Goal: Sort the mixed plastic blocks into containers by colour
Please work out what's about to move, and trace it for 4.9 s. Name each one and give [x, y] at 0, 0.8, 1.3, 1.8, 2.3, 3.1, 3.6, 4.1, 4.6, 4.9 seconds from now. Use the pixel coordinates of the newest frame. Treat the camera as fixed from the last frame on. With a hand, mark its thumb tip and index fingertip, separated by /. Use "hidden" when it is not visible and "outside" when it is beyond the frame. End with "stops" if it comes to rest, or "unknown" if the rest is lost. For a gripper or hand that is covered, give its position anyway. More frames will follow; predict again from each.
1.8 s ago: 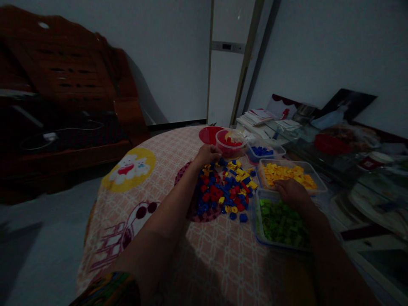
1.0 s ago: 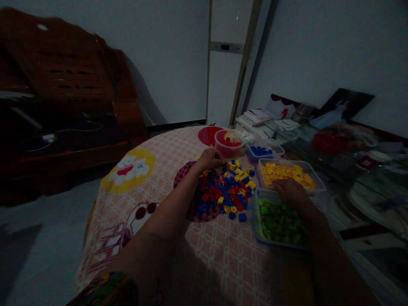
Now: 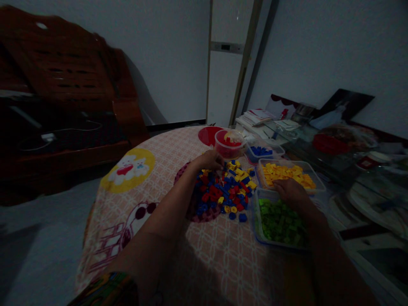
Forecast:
left hand: [221, 170]/[223, 168] [220, 166]/[221, 168] [227, 142]/[224, 141] [226, 142]/[223, 138] [228, 142]/[229, 132] [294, 295]/[287, 296] [258, 260]/[250, 258] [196, 159]/[196, 166] [189, 159]/[192, 164] [184, 157]/[186, 160]
right hand: [275, 184]/[272, 187] [275, 184]/[272, 188] [275, 184]/[271, 187] [275, 184]/[273, 189] [275, 184]/[273, 189] [279, 182]/[275, 186] [247, 171]/[245, 175] [229, 170]/[227, 172] [225, 172]/[225, 173] [231, 154]/[228, 154]

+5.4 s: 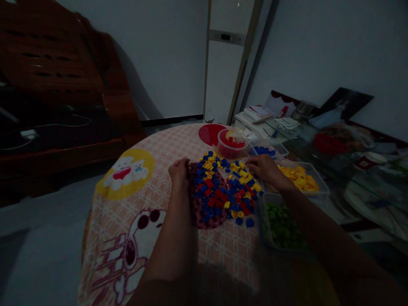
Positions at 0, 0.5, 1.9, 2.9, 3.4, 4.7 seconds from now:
right hand: [248, 165]/[244, 167] [257, 183]/[259, 185] [257, 183]/[254, 182] [284, 174]/[279, 170] [273, 174]/[268, 171] [252, 172]/[248, 172]

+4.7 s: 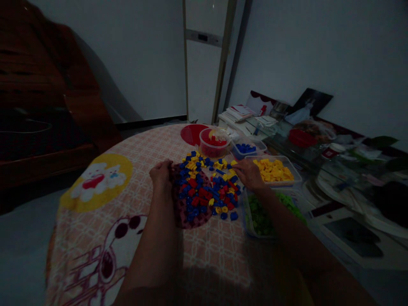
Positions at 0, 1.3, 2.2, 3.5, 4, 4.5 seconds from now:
right hand: [234, 169]/[231, 169] [234, 172]/[231, 173] [236, 174]/[231, 175] [237, 175]/[230, 176] [233, 180]/[232, 176] [234, 177]/[230, 173]

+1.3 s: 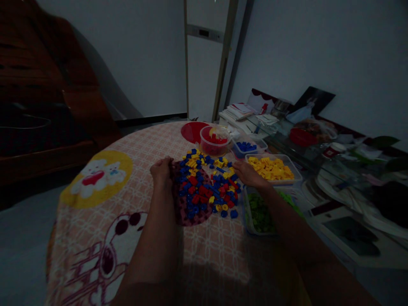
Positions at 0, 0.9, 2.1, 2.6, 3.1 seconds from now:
right hand: [234, 170]/[231, 171] [236, 172]/[231, 173] [237, 173]/[230, 174] [234, 178]/[232, 174] [234, 175]/[231, 171]

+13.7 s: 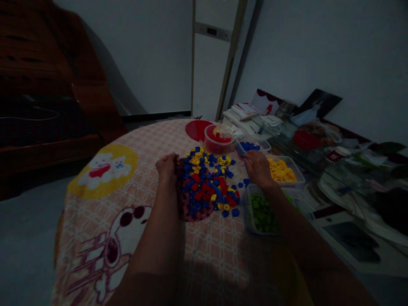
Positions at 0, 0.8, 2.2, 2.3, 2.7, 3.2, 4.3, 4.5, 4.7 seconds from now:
small yellow block: hidden [226, 158] [255, 158] [247, 158] [220, 159] [221, 162] [224, 158] stops
right hand: [246, 159]/[240, 157] [231, 164]/[226, 162] [260, 157]/[257, 157] [250, 157]/[249, 156] [223, 161]/[224, 158] [221, 167]/[217, 159] [224, 164]/[223, 154] [223, 165]/[222, 155] [222, 167]/[221, 156]

